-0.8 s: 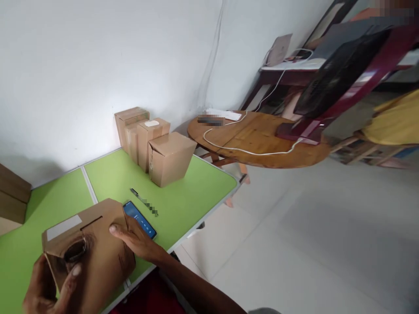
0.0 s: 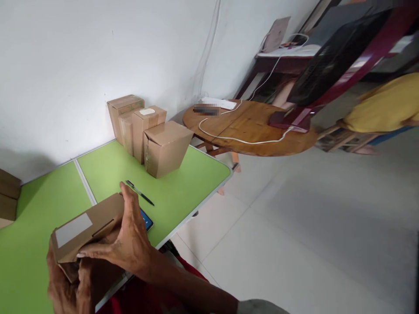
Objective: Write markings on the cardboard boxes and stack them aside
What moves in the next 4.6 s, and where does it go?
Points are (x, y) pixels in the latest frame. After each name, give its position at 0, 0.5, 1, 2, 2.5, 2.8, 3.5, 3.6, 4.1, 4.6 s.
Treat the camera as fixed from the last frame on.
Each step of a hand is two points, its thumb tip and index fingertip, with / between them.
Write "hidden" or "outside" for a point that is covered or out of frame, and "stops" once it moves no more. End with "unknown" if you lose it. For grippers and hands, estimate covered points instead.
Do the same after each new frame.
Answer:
cardboard box with round hole and white label: (88, 244) (80, 251) (93, 253) (99, 257) (103, 255) (99, 258) (93, 255) (94, 254) (71, 265) (89, 246)
black and clear pen: (140, 194) (140, 194) (128, 204) (75, 247) (80, 218) (55, 235) (128, 194) (129, 199) stops
smartphone: (145, 222) (145, 222) (145, 222) (145, 222) (145, 222) (145, 222) (145, 222) (145, 222) (121, 225) hidden
right hand: (73, 253)/(116, 182) (79, 259)/(90, 210) (112, 215)/(122, 186) (79, 250)/(84, 253) (94, 213)/(100, 217) (80, 224)/(86, 225) (135, 195)/(135, 194) (136, 200)/(138, 198) (129, 234)/(135, 219) (134, 249)/(122, 228)

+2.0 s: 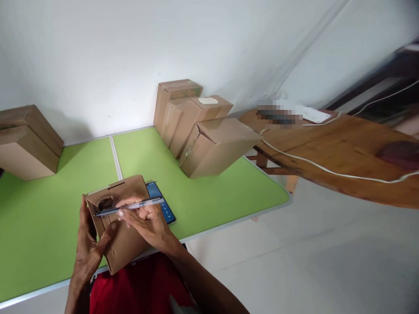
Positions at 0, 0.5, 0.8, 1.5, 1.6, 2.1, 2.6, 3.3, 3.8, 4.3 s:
cardboard box with round hole and white label: (121, 222) (125, 223) (122, 223) (119, 219) (120, 218) (97, 220) (115, 212) (138, 200) (119, 198) (95, 211)
black and clear pen: (130, 207) (148, 180) (129, 189) (159, 178) (161, 183) stops
smartphone: (161, 203) (161, 203) (161, 203) (161, 203) (161, 203) (160, 202) hidden (143, 234) (154, 228) (157, 202)
left hand: (116, 219)/(91, 194) (116, 218)/(89, 195) (115, 219)/(89, 195) (111, 215)/(88, 195) (111, 214)/(89, 196) (92, 221)/(74, 211) (113, 211)/(94, 196) (119, 219)/(103, 196) (113, 214)/(96, 198) (85, 213)/(74, 212)
right hand: (115, 210)/(114, 215) (131, 184)/(133, 189) (121, 188)/(122, 191) (163, 181)/(162, 180) (162, 186)/(164, 185) (148, 215)/(157, 203) (171, 230)/(153, 206) (150, 231)/(120, 217) (169, 208)/(114, 234) (159, 195)/(154, 209)

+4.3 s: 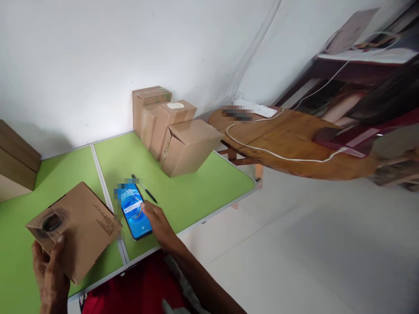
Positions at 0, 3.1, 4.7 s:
cardboard box with round hole and white label: (75, 229) (203, 164) (203, 164)
taped cardboard box with torn corner: (13, 177) (25, 199) (62, 217)
left hand: (66, 233)/(54, 233) outside/(22, 202) (23, 237)/(52, 223)
right hand: (140, 202)/(138, 217) (62, 227)/(75, 183) (107, 285)/(108, 182)

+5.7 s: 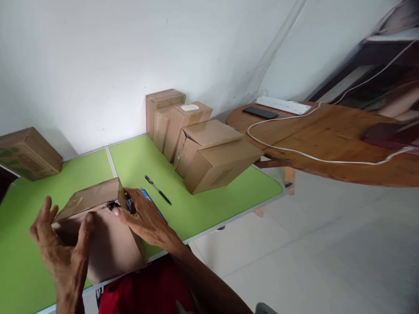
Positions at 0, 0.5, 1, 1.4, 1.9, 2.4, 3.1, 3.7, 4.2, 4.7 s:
black and clear pen: (158, 190) (158, 190) (157, 184) (172, 175) (145, 199) (167, 165) (156, 190) stops
smartphone: (151, 205) (151, 205) (151, 205) (151, 205) (151, 205) (151, 205) (151, 205) (153, 219) (128, 222) (145, 214)
left hand: (91, 213)/(50, 195) (107, 209)/(86, 197) (102, 214)/(84, 196) (113, 210)/(88, 198) (112, 207)/(89, 196) (114, 209)/(89, 195) (109, 209)/(86, 192) (109, 210)/(85, 194) (103, 212)/(86, 197) (108, 212)/(84, 198)
right hand: (108, 210)/(117, 201) (103, 217)/(116, 199) (156, 190)/(160, 185) (153, 180)/(154, 185) (118, 202)/(120, 201) (142, 167)/(142, 171) (156, 201)/(160, 197) (149, 224)/(152, 219) (132, 232)/(120, 210) (165, 204)/(139, 197)

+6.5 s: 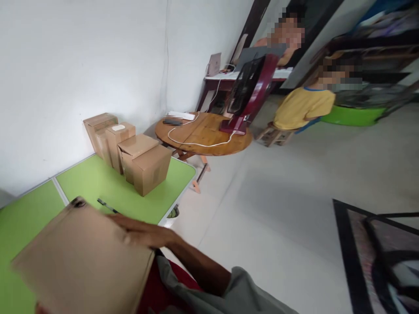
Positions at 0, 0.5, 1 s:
taped cardboard box with torn corner: (84, 260) (190, 203) (173, 177)
right hand: (121, 248)/(100, 229) (202, 163)/(185, 184) (193, 144)/(174, 156)

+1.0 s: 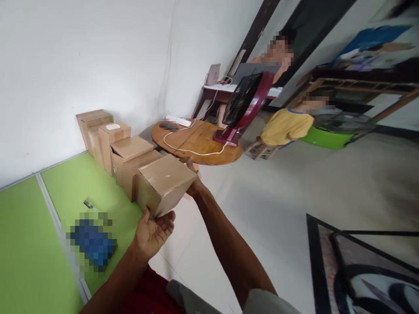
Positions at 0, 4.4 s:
taped cardboard box with torn corner: (165, 184) (153, 208)
left hand: (147, 208)/(168, 211) outside
right hand: (189, 151)/(169, 162) (48, 275)/(35, 277)

